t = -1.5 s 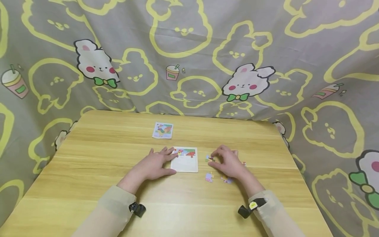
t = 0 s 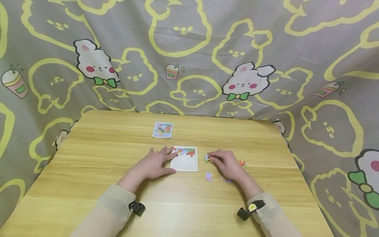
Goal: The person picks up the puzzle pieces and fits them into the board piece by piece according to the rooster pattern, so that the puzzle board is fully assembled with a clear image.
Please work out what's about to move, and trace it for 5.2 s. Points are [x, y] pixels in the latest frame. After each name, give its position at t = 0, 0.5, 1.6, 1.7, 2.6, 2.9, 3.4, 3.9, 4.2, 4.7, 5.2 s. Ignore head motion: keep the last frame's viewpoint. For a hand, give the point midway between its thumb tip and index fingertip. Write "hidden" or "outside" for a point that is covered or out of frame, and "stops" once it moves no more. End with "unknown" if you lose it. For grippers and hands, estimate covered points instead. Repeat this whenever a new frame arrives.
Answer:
blue and green puzzle piece: [208, 159] [208, 157] [194, 158] [192, 158] [181, 158] [178, 159] stops
right hand: [209, 158] [209, 158] [194, 159] [192, 159] [180, 157] stops

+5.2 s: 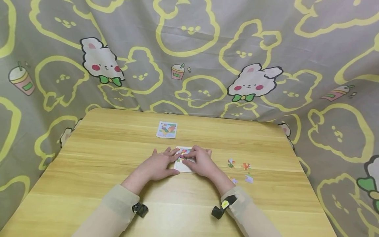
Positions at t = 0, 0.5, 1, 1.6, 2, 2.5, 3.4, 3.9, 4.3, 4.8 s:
right hand: [183, 159] [183, 160] [193, 160] [211, 162] [219, 163] [229, 164] [233, 166] stops

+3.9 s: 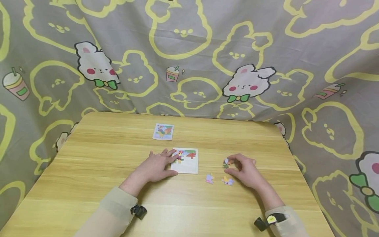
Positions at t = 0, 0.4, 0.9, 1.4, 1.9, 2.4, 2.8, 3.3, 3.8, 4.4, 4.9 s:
dark green multicolored puzzle piece: [227, 163] [223, 164] [224, 165] [225, 164] [225, 164] [219, 160] [210, 157] [200, 159] [192, 160] [186, 159] [185, 159]
right hand: [227, 166] [226, 167] [226, 167] [226, 167] [226, 166] [220, 161] [211, 159] [200, 160] [192, 162] [187, 161] [186, 160]

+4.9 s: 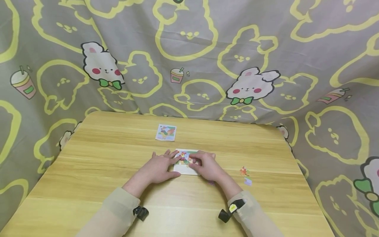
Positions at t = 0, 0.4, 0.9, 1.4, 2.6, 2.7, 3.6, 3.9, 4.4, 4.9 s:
right hand: [189, 162] [187, 161] [187, 161] [187, 161] [187, 161] [187, 161] [207, 163] [217, 165] [236, 167] [244, 171]

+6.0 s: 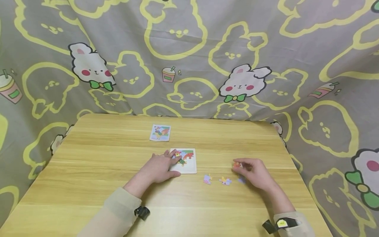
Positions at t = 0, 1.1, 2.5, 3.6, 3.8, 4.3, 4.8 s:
orange-red puzzle piece: [237, 165] [214, 162] [192, 161] stops
right hand: [234, 167] [212, 164] [190, 163] [186, 161] [187, 161] [187, 161] [191, 161]

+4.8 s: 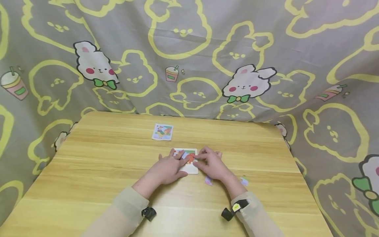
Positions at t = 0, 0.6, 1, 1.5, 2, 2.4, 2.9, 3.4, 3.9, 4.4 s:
left hand: [189, 166] [189, 166] [189, 166] [178, 167] stops
right hand: [193, 161] [193, 162] [194, 162] [193, 162] [195, 162] [206, 171] [209, 183] [207, 184] [207, 185] [208, 177]

